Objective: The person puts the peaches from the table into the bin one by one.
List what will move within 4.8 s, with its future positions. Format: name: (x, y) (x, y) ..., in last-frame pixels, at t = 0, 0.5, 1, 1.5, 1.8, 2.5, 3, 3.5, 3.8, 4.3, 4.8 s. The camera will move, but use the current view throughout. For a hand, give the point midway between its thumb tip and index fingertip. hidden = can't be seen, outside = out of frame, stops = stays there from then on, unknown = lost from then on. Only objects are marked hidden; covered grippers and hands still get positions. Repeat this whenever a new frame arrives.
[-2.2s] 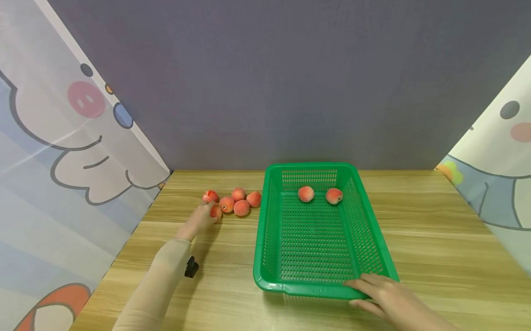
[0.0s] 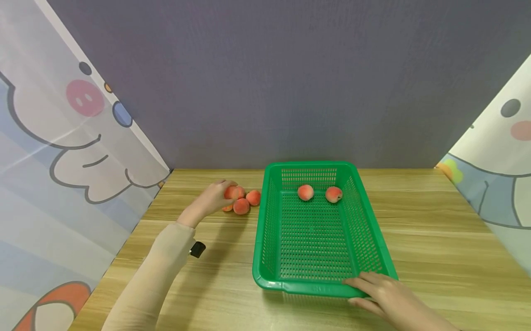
peach: (231, 193) (245, 189) (261, 185) (281, 182) (293, 182) (318, 187) (331, 191) (337, 196) (340, 201) (341, 208) (341, 212)
left hand: (235, 196) (248, 189) (264, 186) (284, 185) (298, 185) (324, 190) (340, 195) (345, 200) (349, 204) (349, 212) (351, 217)

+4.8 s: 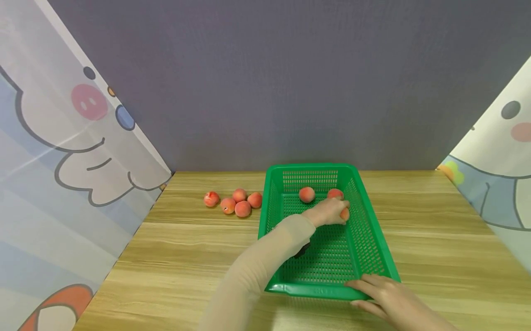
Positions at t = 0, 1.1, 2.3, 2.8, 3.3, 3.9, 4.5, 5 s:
left hand: (352, 219) (351, 221) (349, 211) (345, 203) (338, 197) (311, 190) (278, 186) (251, 183)

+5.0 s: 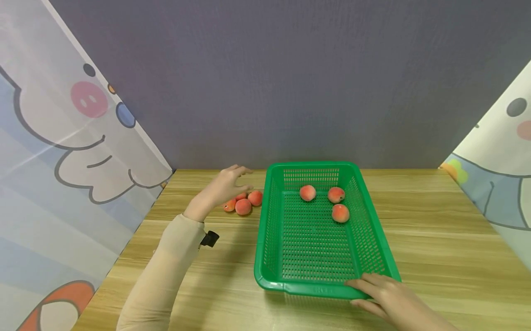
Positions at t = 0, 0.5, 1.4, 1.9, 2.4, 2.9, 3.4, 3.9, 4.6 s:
reddish peach: (212, 197) (212, 197) (212, 197) (212, 197) (212, 197) (213, 196) (213, 196) (210, 196) (218, 188)
left hand: (251, 181) (231, 179) (212, 188) (210, 192) (212, 194) (213, 196) (212, 197) (210, 197) (219, 187)

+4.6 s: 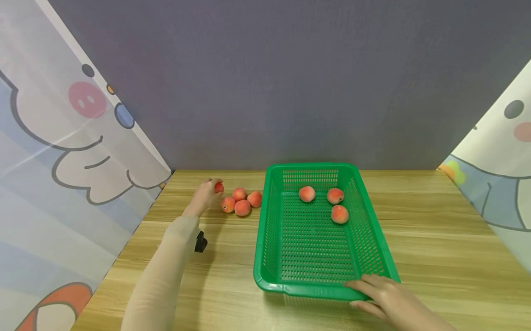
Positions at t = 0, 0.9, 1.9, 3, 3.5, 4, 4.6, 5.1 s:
reddish peach: (217, 188) (238, 178) (270, 173) (304, 183) (312, 190) (317, 196) (316, 202) hidden
left hand: (218, 188) (240, 178) (275, 173) (310, 184) (318, 193) (320, 201) (319, 209) (316, 212)

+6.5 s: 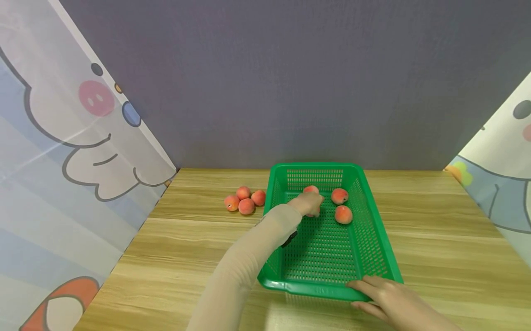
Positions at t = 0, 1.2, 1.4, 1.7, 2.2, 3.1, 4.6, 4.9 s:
left hand: (322, 214) (324, 204) (324, 202) (317, 194) (281, 186) (236, 193) (232, 204) (234, 202)

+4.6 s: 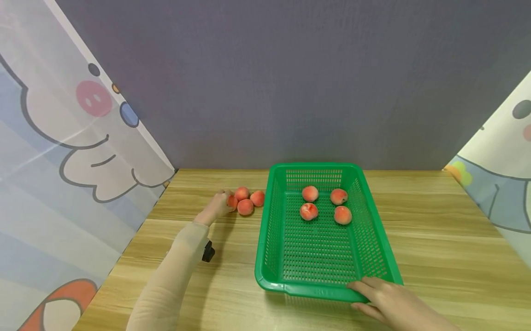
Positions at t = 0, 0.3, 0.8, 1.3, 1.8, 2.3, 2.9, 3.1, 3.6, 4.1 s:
peach: (231, 203) (232, 203) (232, 203) (232, 204) (231, 199) (238, 194) (251, 188) (258, 187) (276, 185) (298, 187)
left hand: (231, 205) (233, 203) (234, 203) (231, 200) (230, 201) (238, 196) (251, 190) (258, 189) (277, 185) (302, 187)

